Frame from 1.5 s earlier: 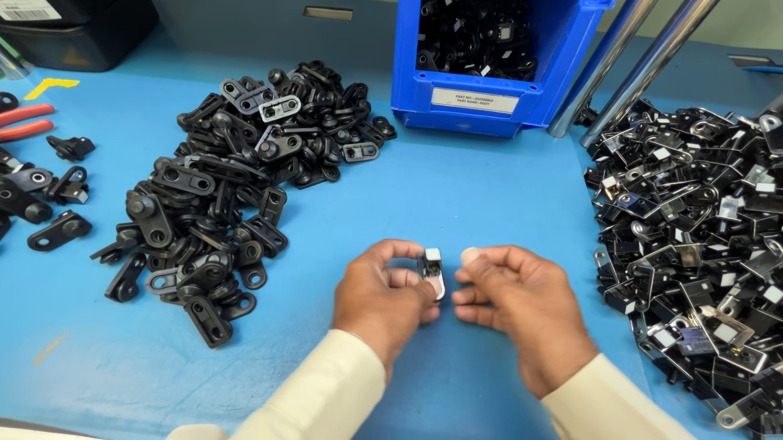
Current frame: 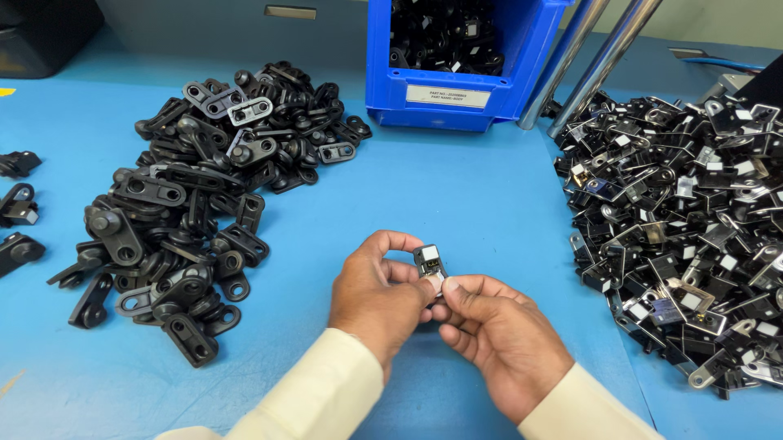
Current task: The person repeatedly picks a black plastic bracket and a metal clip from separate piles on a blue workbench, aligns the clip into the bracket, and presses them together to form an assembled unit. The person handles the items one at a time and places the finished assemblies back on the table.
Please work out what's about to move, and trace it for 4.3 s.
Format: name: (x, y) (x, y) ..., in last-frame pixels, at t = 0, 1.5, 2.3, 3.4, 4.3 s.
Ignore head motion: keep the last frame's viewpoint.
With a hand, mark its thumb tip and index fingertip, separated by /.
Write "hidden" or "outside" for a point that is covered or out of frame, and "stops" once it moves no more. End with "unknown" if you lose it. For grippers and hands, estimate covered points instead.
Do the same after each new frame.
black bracket with metal clip fitted: (429, 269) (443, 266) (453, 263) hidden hidden
black plastic bracket: (250, 111) (250, 111) (250, 111) (256, 110) (418, 258)
left hand: (437, 277)/(424, 251) (440, 254)/(427, 257) (461, 290)/(434, 241) (249, 113)/(246, 78) (419, 261)/(418, 244)
right hand: (453, 285)/(443, 292) (476, 273)/(457, 280) (480, 267)/(467, 267) (454, 289)/(448, 283) (541, 236)/(546, 206)

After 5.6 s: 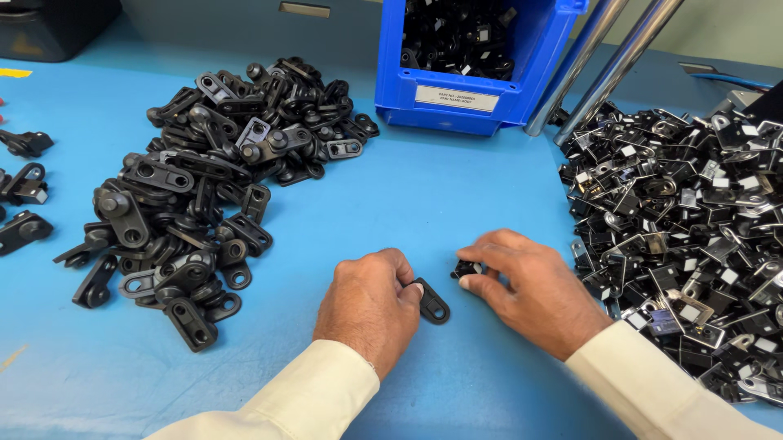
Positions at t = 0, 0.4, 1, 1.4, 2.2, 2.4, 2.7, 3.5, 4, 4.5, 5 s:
black plastic bracket: (429, 301) (434, 299) (438, 313) (443, 321) (441, 331) hidden hidden hidden (429, 288) (435, 296) (423, 285)
metal clip with white square pad: (469, 270) (456, 273) (448, 289) (453, 293) (445, 304) (447, 299) (446, 292) (437, 289) (427, 280) (434, 287) (421, 278)
left hand: (416, 292)/(409, 300) (417, 286)/(412, 298) (418, 290)/(413, 301) (422, 298)/(418, 310) (420, 312)/(413, 308) (422, 307)/(423, 299) (431, 307)/(425, 309) (429, 304)/(415, 294) (431, 295)/(420, 267) (435, 300)/(429, 272) (429, 289)/(416, 269)
right hand: (468, 287)/(457, 256) (449, 290)/(451, 257) (441, 302)/(452, 263) (446, 306)/(457, 273) (447, 320)/(436, 288) (441, 308)/(445, 281) (444, 286)/(443, 294) (439, 283)/(439, 289) (462, 274)/(456, 297) (454, 285)/(443, 297) (456, 301)/(448, 311)

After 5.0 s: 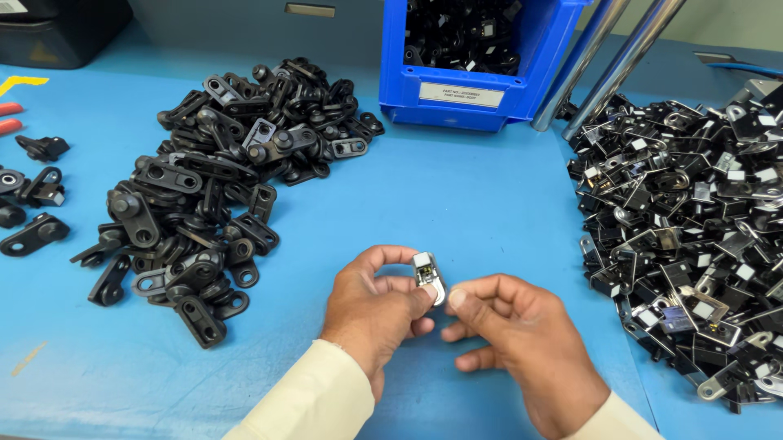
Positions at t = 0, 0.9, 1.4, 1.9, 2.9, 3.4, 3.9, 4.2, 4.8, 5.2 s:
black plastic bracket: (429, 282) (446, 278) (449, 292) (467, 289) (464, 280) (451, 261) hidden hidden hidden hidden
metal clip with white square pad: (428, 275) (440, 276) (452, 294) (466, 288) (474, 275) (452, 253) hidden hidden hidden hidden
black plastic bracket: (295, 138) (295, 138) (295, 138) (295, 138) (295, 138) (295, 138) (304, 113) (309, 101) (435, 297) (434, 289)
left hand: (436, 286)/(423, 266) (452, 281)/(422, 269) (454, 288)/(448, 278) (452, 275)/(451, 282) (461, 307)/(441, 253) (418, 336)/(412, 283) (315, 154)/(308, 113) (311, 121)/(312, 98) (435, 302)/(434, 288) (426, 276)/(425, 276)
right hand: (464, 298)/(455, 309) (470, 283)/(462, 293) (474, 297)/(468, 300) (478, 284)/(467, 301) (499, 284)/(480, 286) (481, 243)/(474, 245) (467, 315)/(457, 302) (552, 304)/(541, 290) (644, 191)/(662, 179) (528, 247)/(531, 240)

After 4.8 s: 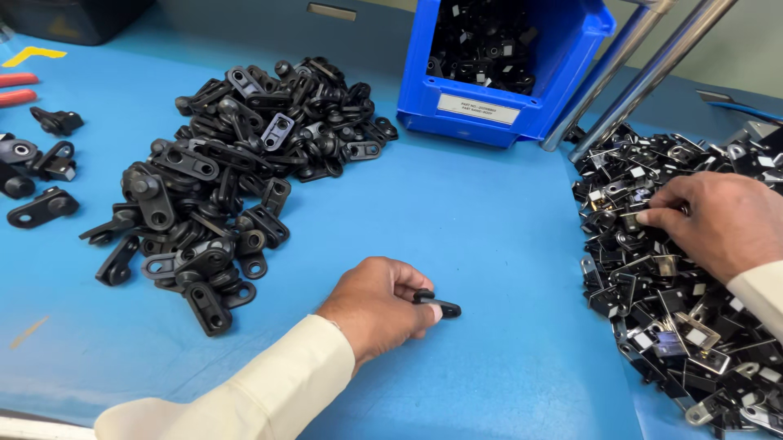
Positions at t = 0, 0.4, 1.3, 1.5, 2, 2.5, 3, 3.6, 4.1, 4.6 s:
metal clip with white square pad: hidden (518, 262) (520, 264) (470, 307) (464, 284) (451, 298) (445, 301) (445, 305) (442, 297) (430, 307)
left hand: (433, 309)/(431, 296) (426, 283)/(424, 283) (422, 292)/(418, 284) (427, 294)/(424, 296) (425, 288)/(417, 294) (422, 296)/(418, 302) (421, 301)/(417, 305) (421, 307)/(412, 314) (430, 309)/(430, 293) (421, 300)/(403, 285)
right hand: (640, 218)/(658, 207) (526, 263)/(530, 256) (504, 272)/(523, 254) (458, 313)/(462, 283) (460, 292)/(468, 264) (450, 312)/(457, 281) (445, 313)/(453, 283) (446, 323)/(440, 287) (442, 298)/(443, 286) (435, 289)/(433, 286)

